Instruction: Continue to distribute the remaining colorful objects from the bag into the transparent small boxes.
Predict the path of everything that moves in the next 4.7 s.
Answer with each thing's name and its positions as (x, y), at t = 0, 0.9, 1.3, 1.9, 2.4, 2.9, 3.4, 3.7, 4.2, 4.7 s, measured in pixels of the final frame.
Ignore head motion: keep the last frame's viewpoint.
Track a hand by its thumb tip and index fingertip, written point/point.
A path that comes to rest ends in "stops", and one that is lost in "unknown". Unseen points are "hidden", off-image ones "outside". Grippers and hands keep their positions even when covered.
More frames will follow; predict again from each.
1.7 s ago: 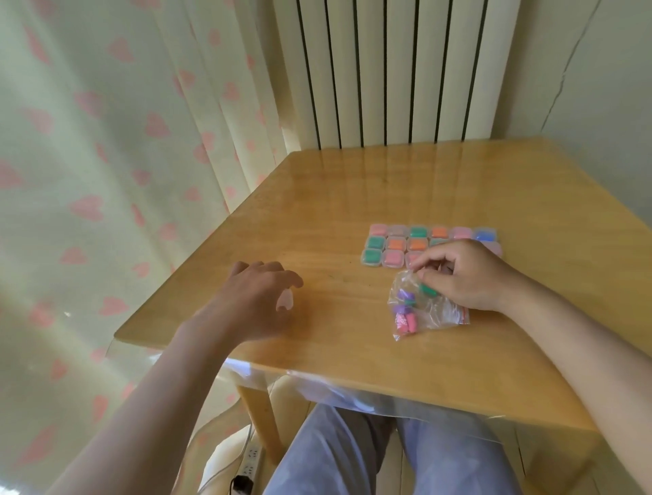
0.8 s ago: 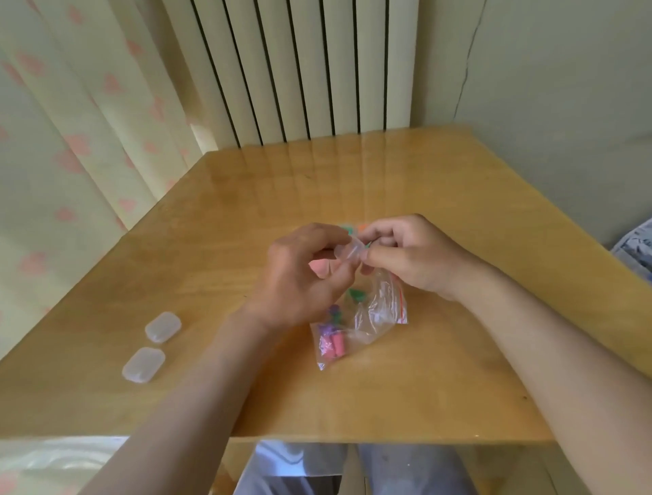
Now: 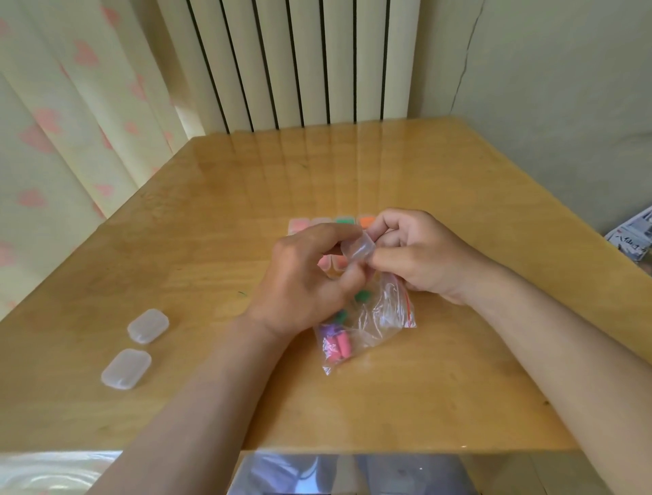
clear zip bag: (367, 318) (357, 314) (359, 319) (365, 313) (382, 282) (376, 314) (376, 314) (381, 302) (380, 319) (372, 317)
small clear plastic box: (358, 247) (330, 255) (339, 258) (342, 264) (347, 269) (348, 266) (348, 267) (342, 266) stops
green foam earplug: (363, 297) (363, 297) (363, 297) (378, 270) (397, 208) (354, 259) (353, 274) stops
green foam earplug: (339, 317) (339, 317) (339, 317) (339, 317) (355, 317) (351, 325) stops
left hand: (360, 253)/(360, 236) (315, 243)/(319, 239) (324, 242)/(331, 236) (326, 252)/(339, 228) (333, 258)/(352, 232) (330, 251)/(353, 227) (350, 257)/(356, 231) (344, 256)/(349, 235) stops
right hand: (360, 261)/(362, 250) (370, 283)/(369, 295) (363, 307)/(365, 306) (393, 269)/(393, 272) (414, 209)/(406, 213) (368, 253)/(357, 255) (383, 239)/(367, 243) (398, 262)/(405, 255) (377, 306)/(376, 309) (347, 275)/(385, 329)

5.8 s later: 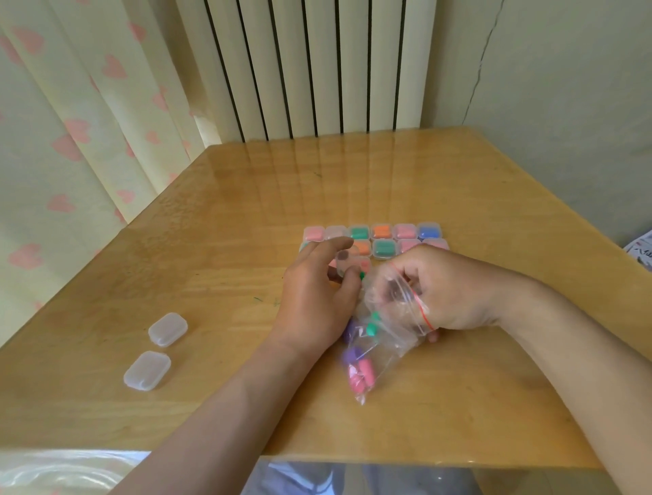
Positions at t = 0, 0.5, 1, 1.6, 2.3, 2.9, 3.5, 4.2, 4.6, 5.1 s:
clear zip bag: (387, 331) (398, 320) (395, 339) stops
small clear plastic box: (352, 268) (354, 268) (356, 262) (354, 256) (356, 254) (362, 256) (363, 248) (370, 250) (381, 249) (391, 268)
green foam earplug: (373, 325) (408, 267) (387, 251) (361, 268) (364, 257) (366, 256) (369, 251) (374, 249) (383, 250) (393, 267)
left hand: (353, 265)/(352, 236) (354, 266)/(352, 237) (365, 262)/(356, 232) (353, 253)/(351, 243) (349, 264)/(353, 248) (361, 271)/(359, 250) (353, 250)/(364, 242) (361, 257)/(364, 246) (365, 263)/(361, 234) (347, 268)/(352, 257)
right hand: (383, 320)/(388, 317) (418, 263)/(411, 259) (389, 247)/(375, 244) (364, 275)/(365, 265) (361, 268)/(372, 266) (374, 265)/(377, 269) (366, 266)/(360, 228) (370, 259)/(372, 250) (384, 253)/(392, 247) (393, 280)/(389, 264)

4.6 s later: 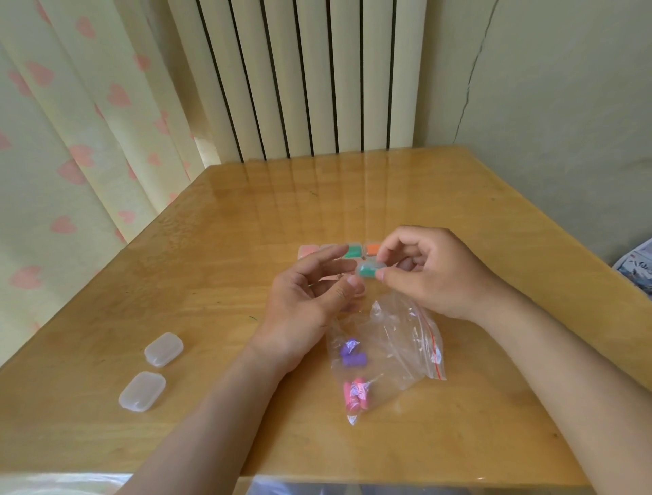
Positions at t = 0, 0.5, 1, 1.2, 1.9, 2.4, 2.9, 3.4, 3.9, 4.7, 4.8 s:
clear zip bag: (383, 351) (383, 351) (383, 351) (383, 351) (383, 351) (383, 351) (383, 351) (383, 351) (383, 351) (401, 357) (399, 358)
small clear plastic box: (370, 268) (382, 286) stops
small clear plastic box: (164, 349) (164, 349) (164, 349) (164, 349) (174, 325) (181, 308) (360, 284) (405, 271) (405, 277) (358, 289) (354, 306)
green foam earplug: (368, 272) (382, 286) (379, 285) (378, 285) hidden hidden hidden hidden hidden hidden hidden
left hand: (356, 282)/(351, 253) (339, 286)/(343, 276) (340, 291)/(348, 282) (342, 288)/(348, 279) (187, 329)/(183, 301) (212, 302)/(206, 284) (351, 302)/(367, 269) (397, 287)/(392, 260) (400, 292)/(396, 271) (338, 278)/(348, 266) (334, 295)/(346, 282)
right hand: (374, 272)/(381, 266) (384, 298)/(380, 282) (386, 299)/(377, 281) (385, 299)/(377, 281) (292, 279)/(282, 292) (240, 295)/(233, 302) (372, 284)/(353, 273) (419, 260)/(389, 256) (409, 296)/(382, 257) (461, 309)/(457, 301) (453, 322)/(455, 316)

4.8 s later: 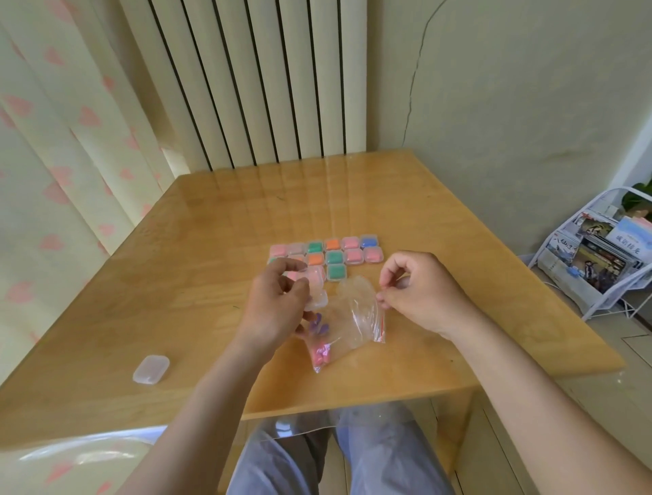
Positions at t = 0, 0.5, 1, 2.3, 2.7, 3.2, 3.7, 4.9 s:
clear zip bag: (346, 320) (335, 320) (323, 326) (314, 321) (315, 337) (315, 337) (315, 337) (309, 328)
small clear plastic box: (313, 287) (311, 302) (302, 300) (304, 304) (298, 297) (318, 284) (317, 288) (291, 302)
purple foam earplug: hidden hidden hidden (342, 316) (368, 301) (336, 292) (329, 290) (296, 302)
left hand: (298, 281)/(307, 270) (297, 293)/(305, 280) (291, 292)/(300, 282) (294, 295)/(301, 283) (285, 289)/(292, 276) (316, 274)/(321, 281) (325, 294)/(317, 293) (292, 301)/(289, 294)
right hand: (387, 293)/(386, 288) (361, 299)/(366, 296) (351, 326)/(340, 334) (361, 318)/(356, 323) (381, 307)/(384, 311) (347, 298)/(357, 305) (330, 303)/(334, 303) (351, 311)/(349, 328)

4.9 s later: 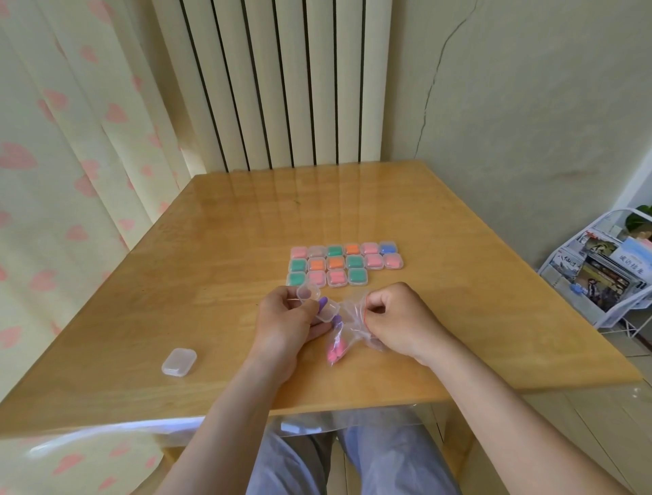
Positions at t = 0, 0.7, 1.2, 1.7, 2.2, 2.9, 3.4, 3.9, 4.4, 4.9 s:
small clear plastic box: (319, 303) (316, 298) (320, 295) (315, 295) (307, 293) (325, 286) (330, 286) (337, 280) (346, 278) (379, 257)
purple foam earplug: (322, 303) (322, 300) (325, 296) (321, 298) (312, 295) hidden hidden (339, 287) (345, 277) (379, 256)
purple foam earplug: (337, 322) (339, 314) (341, 309) (344, 310) (381, 288) (334, 292) (336, 295) (344, 293) (347, 280) (380, 259)
left hand: (318, 303)/(314, 295) (318, 301)/(311, 291) (318, 299)/(313, 290) (315, 299)/(309, 291) (306, 296)/(301, 287) (323, 285)/(324, 278) (329, 289)/(332, 275) (334, 294)/(341, 274) (342, 286)/(348, 273) (336, 276)/(336, 250)
right hand: (375, 315)/(373, 331) (343, 319)/(340, 322) (354, 319)/(338, 309) (354, 318)/(344, 307) (389, 291)/(381, 285) (346, 291)/(334, 287) (348, 291)/(331, 288) (348, 298)/(340, 241) (353, 283)/(342, 275) (379, 263)/(382, 254)

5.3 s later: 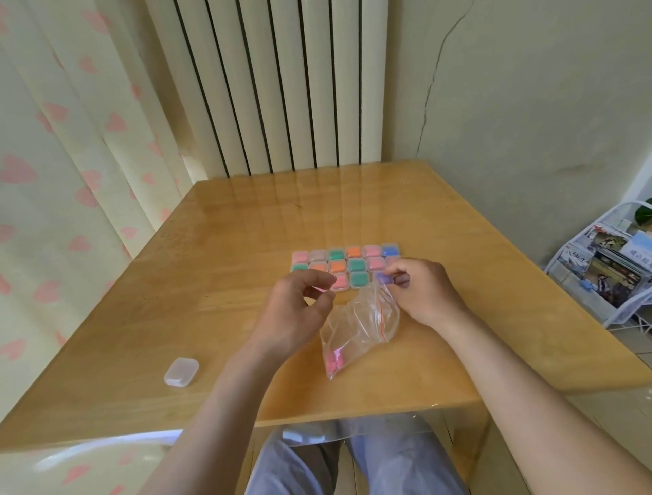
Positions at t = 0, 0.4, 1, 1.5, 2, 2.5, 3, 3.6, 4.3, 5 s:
small clear plastic box: (181, 371) (181, 371) (189, 370) (194, 368) (332, 297) (398, 290) (413, 290) (388, 290) (324, 328) (321, 327)
left hand: (328, 291)/(335, 281) (290, 307)/(296, 293) (224, 358)/(222, 316) (213, 362)/(210, 335) (336, 274)/(334, 289) (387, 297)/(375, 264) (384, 288)/(390, 285) (355, 260)/(364, 256) (306, 327)/(317, 301) (313, 323)/(320, 302)
right hand: (388, 285)/(382, 276) (386, 284)/(381, 277) (390, 262)/(368, 256) (349, 279)/(331, 283) (332, 310)/(329, 280) (390, 292)/(379, 267) (389, 284)/(379, 269) (379, 303)/(374, 258) (388, 323)/(394, 339) (367, 340)/(361, 356)

